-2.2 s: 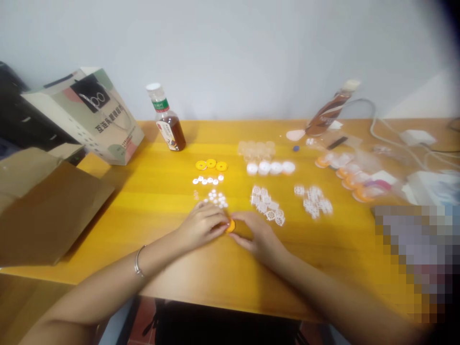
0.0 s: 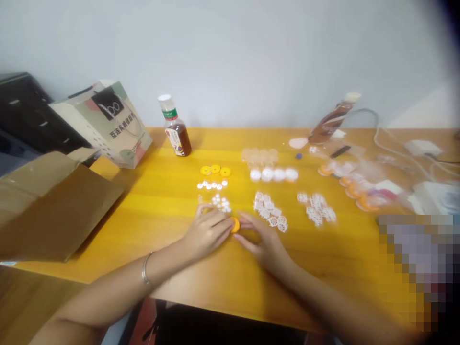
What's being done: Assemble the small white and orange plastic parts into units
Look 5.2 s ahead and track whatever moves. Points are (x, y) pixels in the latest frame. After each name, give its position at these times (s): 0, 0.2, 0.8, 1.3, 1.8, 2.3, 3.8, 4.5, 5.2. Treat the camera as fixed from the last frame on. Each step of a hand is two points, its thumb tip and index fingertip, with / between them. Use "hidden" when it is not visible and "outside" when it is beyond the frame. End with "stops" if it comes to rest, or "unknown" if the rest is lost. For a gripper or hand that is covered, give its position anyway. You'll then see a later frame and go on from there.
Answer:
small white plastic gear: hidden hidden hidden hidden hidden hidden hidden (226, 213) (237, 224)
left hand: (231, 227)/(235, 225) (232, 229)/(236, 227) (211, 206)/(212, 206) (219, 211)/(222, 208) (229, 222)/(236, 222) (218, 212)/(225, 209) (221, 215)/(221, 213) (224, 218)/(226, 215) (229, 229)/(239, 226)

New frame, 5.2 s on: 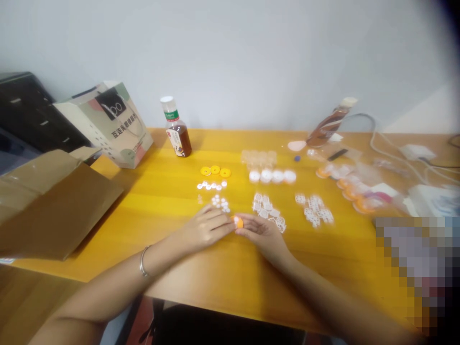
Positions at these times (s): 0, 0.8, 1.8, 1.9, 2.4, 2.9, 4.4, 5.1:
orange plastic disc base: (238, 222) (238, 222) (251, 213) (252, 213) (256, 212) (254, 211) (249, 217) (246, 223)
white round plastic cover: (254, 177) (254, 177) (254, 177) (254, 177) (240, 186) (232, 199) (242, 216) (240, 223)
small white plastic gear: (236, 219) (238, 219) (252, 210) (253, 209) (257, 208) (255, 208) hidden hidden
small white plastic gear: (236, 224) (237, 225) (249, 216) (251, 216) (254, 215) (252, 215) hidden hidden
left hand: (228, 229)/(238, 226) (235, 225)/(231, 229) (244, 187)/(248, 184) (251, 182)/(255, 180) (242, 185)/(238, 183) (228, 204)/(235, 191) (239, 223)/(250, 209) (237, 226)/(254, 217)
right hand: (237, 231)/(236, 216) (239, 231)/(238, 216) (249, 219)/(251, 204) (250, 218)/(252, 203) (252, 216)/(255, 203) (252, 218)/(254, 202) (246, 225)/(243, 209) (243, 229)/(238, 213)

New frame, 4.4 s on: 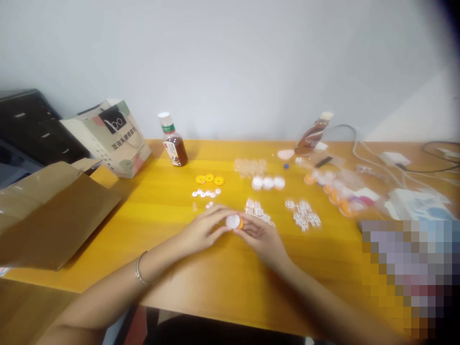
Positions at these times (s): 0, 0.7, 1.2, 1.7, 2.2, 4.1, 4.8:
white round plastic cover: (233, 221) (231, 227) (232, 230) (232, 231) (228, 230) (224, 238) (224, 238)
white plastic frame piece cluster: hidden hidden hidden hidden hidden (265, 201) (250, 209)
left hand: (230, 227)/(240, 214) (228, 231)/(243, 222) (227, 233)/(241, 224) (229, 235)/(240, 227) (227, 238)/(239, 225) unknown
right hand: (237, 230)/(234, 214) (234, 234)/(229, 218) (233, 238)/(229, 223) (233, 238)/(230, 224) (235, 234)/(234, 224) (266, 201)/(269, 200) (252, 212)/(255, 208)

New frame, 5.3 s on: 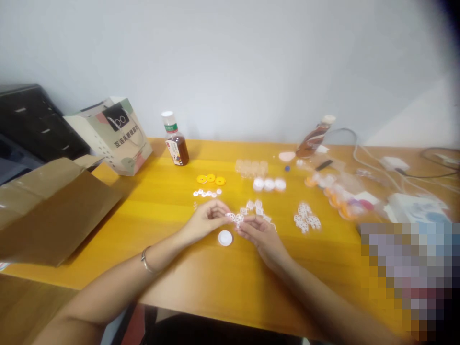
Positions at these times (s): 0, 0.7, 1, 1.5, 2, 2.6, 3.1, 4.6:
white plastic frame piece cluster: (238, 219) (234, 220) (235, 222) (235, 222) (236, 224) (247, 214) (252, 209) (240, 218)
left hand: (233, 220)/(231, 212) (235, 222)/(236, 216) (235, 222)/(236, 217) (235, 222)/(237, 216) (238, 223)/(237, 216) (238, 221)/(244, 211) (248, 223)/(249, 219) (237, 214)/(239, 212)
right hand: (242, 223)/(245, 222) (238, 226)/(239, 223) (240, 225)/(240, 222) (241, 224)/(239, 222) (239, 226)/(239, 226) (250, 219)/(250, 211) (256, 212)/(260, 209) (243, 222)/(242, 215)

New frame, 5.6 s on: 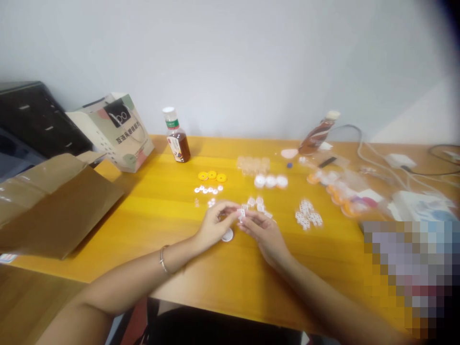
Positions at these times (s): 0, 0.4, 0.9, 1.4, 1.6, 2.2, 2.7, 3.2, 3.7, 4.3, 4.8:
white round plastic cover: (227, 235) (227, 235) (227, 235) (228, 235) (228, 234) (230, 235) (239, 220) (246, 213) (245, 216) (245, 218) (241, 223)
white plastic frame piece cluster: (241, 215) (239, 215) (227, 231) (227, 232) (227, 231) (230, 232) (238, 216) (244, 210) (244, 212) (243, 213) (240, 218)
clear plastic dome cap: (241, 166) (241, 166) (241, 166) (241, 166) (241, 166) (241, 166) (241, 166) (238, 160) (238, 201) (241, 208) (241, 211)
left hand: (239, 212)/(241, 208) (238, 212)/(239, 209) (225, 231)/(228, 230) (225, 231)/(229, 233) (225, 233)/(228, 236) (227, 233)/(230, 235) (236, 174)/(238, 171) (239, 161)/(240, 153) (240, 209)/(241, 196) (242, 214)/(245, 202) (241, 212)/(246, 205)
right hand: (243, 218)/(243, 213) (241, 221)/(240, 212) (229, 239)/(227, 228) (229, 239)/(227, 229) (229, 239)/(226, 230) (229, 240)/(227, 229) (237, 228)/(236, 216) (243, 221)/(241, 209) (242, 221)/(239, 210) (242, 223)/(237, 213) (244, 224)/(240, 226)

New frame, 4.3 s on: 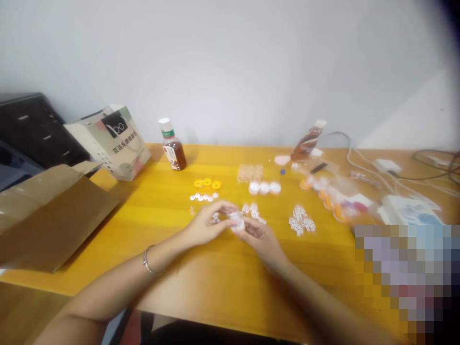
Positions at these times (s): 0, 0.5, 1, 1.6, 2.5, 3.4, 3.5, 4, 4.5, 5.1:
orange plastic disc base: hidden (234, 237) (236, 233) (238, 229) (242, 223) (238, 225) (238, 225) (235, 228) (234, 232) (235, 225)
white round plastic cover: (238, 225) (234, 231) (233, 231) (238, 223) (243, 218) (218, 216) (204, 227) (195, 235) stops
white plastic frame piece cluster: (236, 220) (234, 225) (233, 226) (238, 216) (227, 204) stops
clear plastic dome cap: (234, 216) (233, 218) (231, 223) (221, 244) stops
left hand: (235, 222)/(238, 209) (233, 220)/(239, 212) (229, 213)/(233, 204) (223, 250)/(231, 232) (229, 208)/(232, 204) (218, 226)/(225, 209) (206, 234)/(215, 220) (208, 236)/(214, 223) (234, 227)/(232, 226) (208, 239)/(213, 227)
right hand: (235, 230)/(231, 221) (237, 232)/(234, 234) (234, 235)/(229, 228) (242, 226)/(234, 221) (246, 224)/(239, 211) (238, 232)/(238, 217) (237, 232)/(237, 217) (234, 236)/(234, 220) (233, 238)/(229, 222) (235, 232)/(235, 218)

